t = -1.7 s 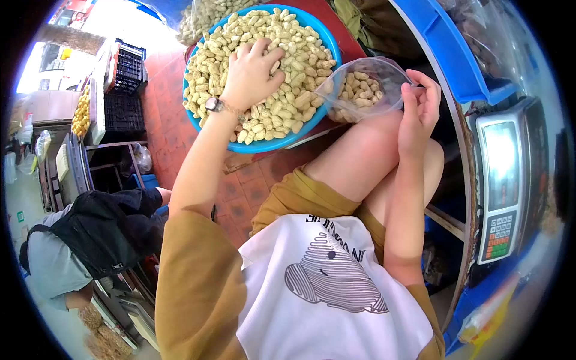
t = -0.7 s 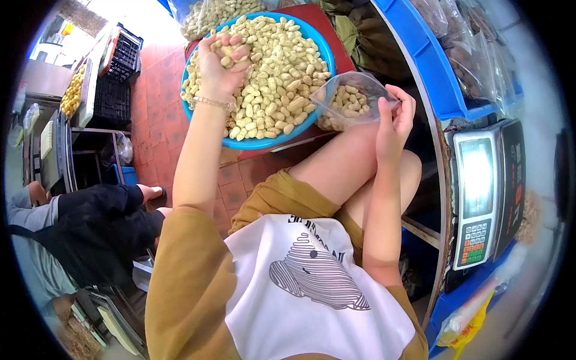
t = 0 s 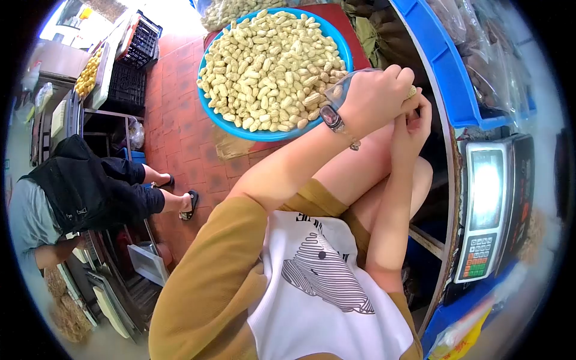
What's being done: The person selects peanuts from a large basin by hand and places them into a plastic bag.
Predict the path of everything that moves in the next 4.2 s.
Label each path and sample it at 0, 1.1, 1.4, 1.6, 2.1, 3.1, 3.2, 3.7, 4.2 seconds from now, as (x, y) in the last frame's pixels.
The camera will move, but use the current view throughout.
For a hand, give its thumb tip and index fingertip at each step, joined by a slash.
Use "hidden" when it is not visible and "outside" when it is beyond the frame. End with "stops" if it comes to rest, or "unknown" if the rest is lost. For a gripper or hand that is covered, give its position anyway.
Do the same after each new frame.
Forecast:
clear plastic bag of peanuts: (347, 88) (360, 99) stops
left hand: (414, 93)/(396, 88) (301, 85)/(298, 56) (263, 80)/(263, 55) (266, 80)/(270, 65) (276, 77)/(273, 71) (293, 68)/(290, 54) (293, 70)/(290, 54) (291, 75)/(286, 59) (290, 61)/(286, 55)
right hand: (397, 102)/(410, 88) (404, 98)/(406, 93) (408, 100)/(410, 96) (406, 98)/(407, 94) (406, 100)/(407, 96) stops

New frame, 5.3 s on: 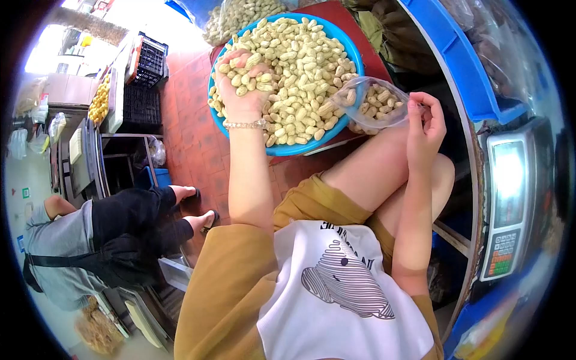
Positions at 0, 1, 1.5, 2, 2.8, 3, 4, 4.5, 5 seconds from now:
clear plastic bag of peanuts: (373, 105) (379, 107) (391, 107) (393, 106) (395, 108) (395, 109) (395, 107) (388, 101) (379, 101)
handful of peanuts: (247, 76) (330, 61) (351, 72) (368, 83) (370, 90) (371, 92) hidden hidden hidden
left hand: (224, 57)/(225, 61) (312, 33)/(311, 40) (328, 44)/(336, 47) (347, 50)/(356, 57) (351, 61)/(365, 64) (351, 60)/(365, 65) (359, 64)/(383, 67) (391, 130)/(401, 123) (342, 141)/(355, 132)
right hand: (411, 101)/(412, 95) (408, 102)/(412, 96) (409, 107)/(415, 96) (402, 113)/(410, 83) (400, 117)/(407, 84) (400, 116)/(407, 85) (405, 114)/(411, 86) (421, 109)/(424, 84) (421, 101)/(413, 86)

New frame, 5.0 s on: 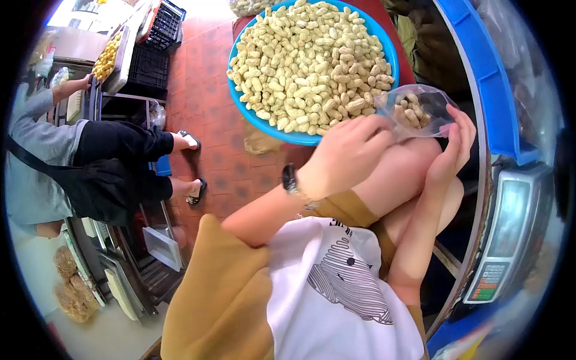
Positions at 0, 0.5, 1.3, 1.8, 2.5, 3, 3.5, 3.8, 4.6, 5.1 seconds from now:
small peanut shell piece: hidden hidden hidden (311, 51) (289, 41) (239, 39) (214, 43) (213, 38) hidden hidden
left hand: (374, 144)/(389, 139) (287, 73)/(291, 67) (300, 69)/(299, 67) (302, 60)/(300, 41) (280, 46)/(288, 38) (230, 45)/(234, 35) (212, 47)/(211, 43) (212, 43)/(211, 42) (247, 57)/(245, 57) (236, 47)/(237, 47)
right hand: (455, 123)/(449, 106) (447, 120)/(444, 104) (447, 121)/(447, 106) (444, 120)/(446, 106) (445, 121)/(446, 106) (442, 121)/(444, 107) (442, 121)/(444, 106) (441, 120)/(443, 105) stops

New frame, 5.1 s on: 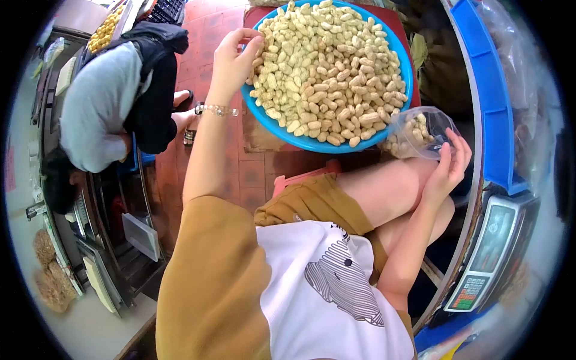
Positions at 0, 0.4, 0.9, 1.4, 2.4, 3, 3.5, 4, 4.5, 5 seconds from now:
left hand: (257, 37)/(257, 37) (281, 49)/(279, 41) (311, 52)/(312, 49) (332, 34)/(332, 19) (342, 62)/(326, 39) (363, 95)/(360, 61) (357, 83)/(357, 60) (353, 73)/(353, 58) (359, 68)/(350, 55) (375, 31)/(379, 42)
right hand: (446, 142)/(450, 129) (445, 143)/(447, 130) (444, 143)/(447, 132) (445, 144)/(447, 133) (441, 142)/(443, 132) (441, 143)/(442, 133) (440, 143)/(442, 133) (436, 144)/(440, 135) (429, 148)/(432, 136) (430, 151)/(445, 132)

